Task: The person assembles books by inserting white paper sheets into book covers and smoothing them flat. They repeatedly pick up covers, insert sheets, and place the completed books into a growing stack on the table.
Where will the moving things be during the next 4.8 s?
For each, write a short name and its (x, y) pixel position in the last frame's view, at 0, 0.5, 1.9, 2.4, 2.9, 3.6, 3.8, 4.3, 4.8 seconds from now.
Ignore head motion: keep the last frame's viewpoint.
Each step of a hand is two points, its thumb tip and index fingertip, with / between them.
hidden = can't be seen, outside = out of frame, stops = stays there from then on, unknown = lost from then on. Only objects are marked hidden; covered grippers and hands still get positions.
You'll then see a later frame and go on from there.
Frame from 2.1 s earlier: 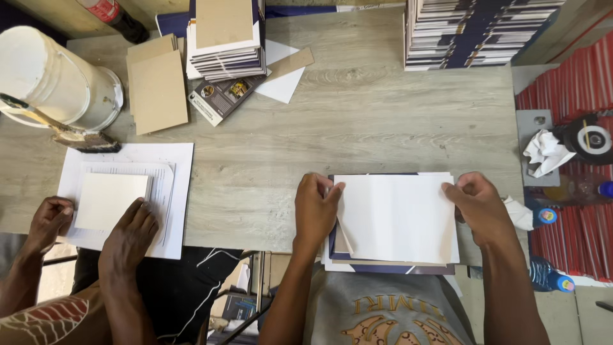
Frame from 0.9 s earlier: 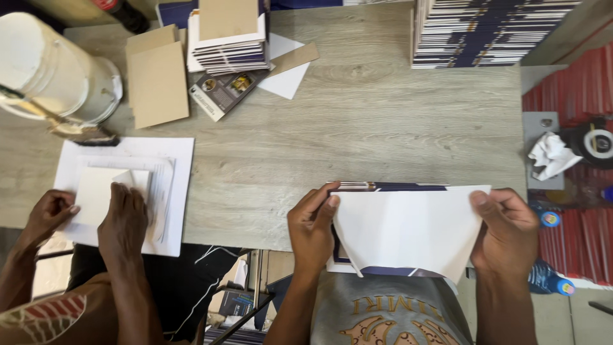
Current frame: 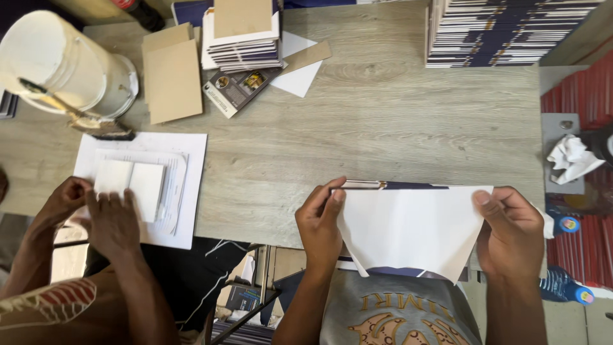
white paper sheet: (410, 230) (434, 187) (438, 182) (434, 187) (413, 202) (392, 209) (392, 210) (393, 213) (399, 213)
navy and white book cover: (406, 228) (418, 184) (421, 178) (414, 180) (388, 208) (383, 210) (382, 210) (383, 214) (389, 215)
left hand: (341, 196)/(346, 185) (356, 218)/(366, 240) (361, 217)/(356, 213) (350, 216)/(359, 206) (422, 218)/(392, 172) (326, 243)/(334, 238) (332, 242)/(332, 258) (335, 258)/(323, 236) (329, 264)/(342, 252)
right hand: (481, 199)/(488, 207) (490, 205)/(482, 190) (496, 209)/(493, 195) (487, 206)/(486, 191) (450, 221)/(471, 211) stops

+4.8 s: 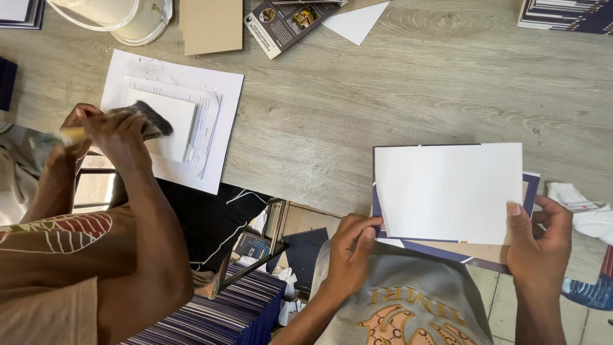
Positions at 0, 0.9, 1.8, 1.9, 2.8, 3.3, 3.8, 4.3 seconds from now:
white paper sheet: (448, 193) (449, 195) (456, 194) (456, 193) (464, 196) (463, 197) (453, 192) (458, 196)
navy and white book cover: (436, 194) (437, 196) (443, 194) (443, 193) (449, 197) (445, 198) (438, 195) (444, 195)
crumpled white cloth: (582, 213) (582, 213) (580, 189) (588, 190) (399, 217) (383, 150) (518, 259) (397, 210)
left hand: (372, 236)/(384, 225) (375, 236)/(391, 215) (475, 267)/(477, 213) (475, 261)/(476, 213) (423, 229)/(469, 211) (458, 251)/(468, 219) (474, 260)/(471, 209) (369, 140)/(420, 153)
right hand: (516, 211)/(536, 207) (517, 215)/(537, 210) (573, 192)/(598, 196) (582, 188)/(603, 201) (382, 239)/(384, 243) (405, 145)/(417, 149) (539, 263)/(542, 285) (362, 236)/(366, 243)

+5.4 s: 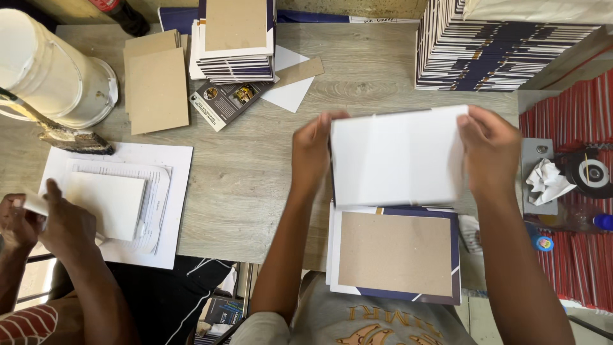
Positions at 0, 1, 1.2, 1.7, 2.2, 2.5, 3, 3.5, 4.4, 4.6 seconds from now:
white paper sheet: (398, 158) (386, 147) stops
navy and white book cover: (388, 160) (375, 148) stops
white paper sheet: (36, 204) (36, 204) (243, 195) (242, 197) (249, 202) (283, 211) hidden (470, 330) (503, 312) (516, 335)
navy and white book cover: (395, 253) (395, 253) (395, 253) (395, 253) (395, 253) (395, 253) (395, 253) (395, 253) (406, 259) (405, 265)
left hand: (326, 122)/(340, 134) (295, 212)/(286, 198) (236, 202)/(216, 198) (231, 197)/(221, 191) (226, 188)/(236, 186) (260, 196)/(262, 199) (349, 240)/(349, 247) (171, 198)/(170, 185) (350, 231)/(334, 213) (341, 231)/(337, 223)
right hand: (461, 128)/(468, 117) (492, 240)/(460, 214) (511, 245)/(483, 218) (498, 234)/(481, 223) (495, 237)/(482, 230) (466, 244)/(474, 227) (406, 277)/(402, 280) (509, 306)/(511, 302) (463, 243)/(472, 235) (473, 242)/(477, 241)

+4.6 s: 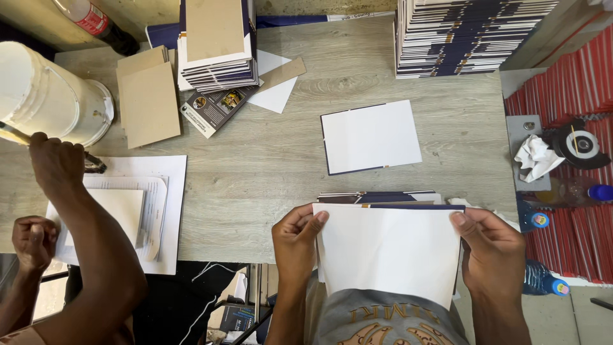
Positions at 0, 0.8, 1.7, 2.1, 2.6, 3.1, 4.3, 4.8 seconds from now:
white paper sheet: (388, 251) (396, 254) (372, 226) (379, 212) (375, 235) (377, 235) (377, 235) (389, 237)
navy and white book cover: (391, 247) (400, 250) (381, 223) (391, 210) (388, 236) (389, 235) (389, 233) (398, 235)
crumpled white cloth: (498, 217) (498, 217) (498, 217) (498, 217) (498, 217) (463, 208) (305, 313) (336, 262)
left hand: (326, 220)/(322, 212) (325, 218)/(328, 206) (303, 215)/(304, 209) (323, 235)/(320, 211) (429, 254)/(405, 207) (422, 242)/(380, 194) (448, 319)/(436, 258) (295, 205)/(332, 195)
right hand: (456, 220)/(462, 219) (472, 215)/(472, 225) (444, 230)/(447, 221) (454, 243)/(448, 241) (434, 269)/(456, 277) (464, 212)/(479, 217) (323, 316)/(342, 318) (350, 266)/(358, 278)

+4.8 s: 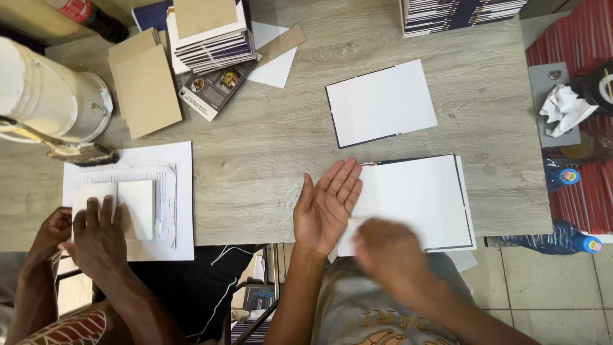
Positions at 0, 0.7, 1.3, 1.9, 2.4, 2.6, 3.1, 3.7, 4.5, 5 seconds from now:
navy and white book cover: (369, 106) (369, 106) (369, 106) (369, 106) (369, 106) (369, 106) (369, 106) (369, 106) (382, 109) (397, 81)
white paper sheet: (407, 205) (396, 209) (397, 208) (399, 211) (393, 208) (394, 208) (396, 208) (386, 132) hidden hidden
navy and white book cover: (417, 203) (404, 207) (403, 209) (407, 210) (401, 205) (401, 206) (403, 206) (394, 124) (388, 96) (397, 82)
crumpled white cloth: (354, 233) (393, 228) (363, 235) (451, 147) (434, 187) (483, 233) (481, 209) (477, 173) stops
left hand: (307, 181)/(344, 168) (299, 178)/(342, 171) (292, 180)/(342, 171) (278, 195)/(321, 174) (278, 203)/(317, 178) (271, 208)/(306, 177) (340, 204)/(325, 178) (328, 142)/(299, 111) (333, 101)/(325, 104) (350, 97)/(350, 86)
right hand: (367, 239)/(377, 250) (405, 234)/(410, 254) (372, 237)/(373, 242) (455, 158)/(464, 170) (437, 189)/(447, 205) (484, 238)/(488, 252) (461, 186)/(467, 160) (468, 117)/(480, 73) (436, 93)/(435, 82) (437, 96)/(441, 71)

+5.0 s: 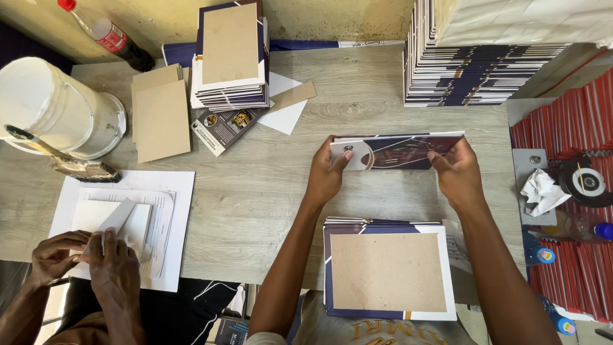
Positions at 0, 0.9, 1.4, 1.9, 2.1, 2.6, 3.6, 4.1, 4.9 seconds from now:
navy and white book cover: (396, 149) (379, 151) hidden hidden hidden hidden hidden hidden hidden
navy and white book cover: (396, 153) (380, 149) (378, 156) stops
left hand: (352, 158)/(353, 148) (343, 147)/(331, 136) (375, 162)/(364, 136) (386, 164)/(382, 136) (387, 164)/(376, 134) (371, 167)/(352, 140) (324, 231)/(347, 223) (324, 226)/(345, 229) (320, 247)/(327, 226)
right hand: (431, 166)/(436, 145) (415, 156)/(417, 147) (376, 155)/(402, 121) (394, 144)/(398, 122) (386, 158)/(400, 132) (395, 166)/(403, 136) (442, 236)/(419, 222) (446, 239)/(420, 229) (462, 266)/(433, 250)

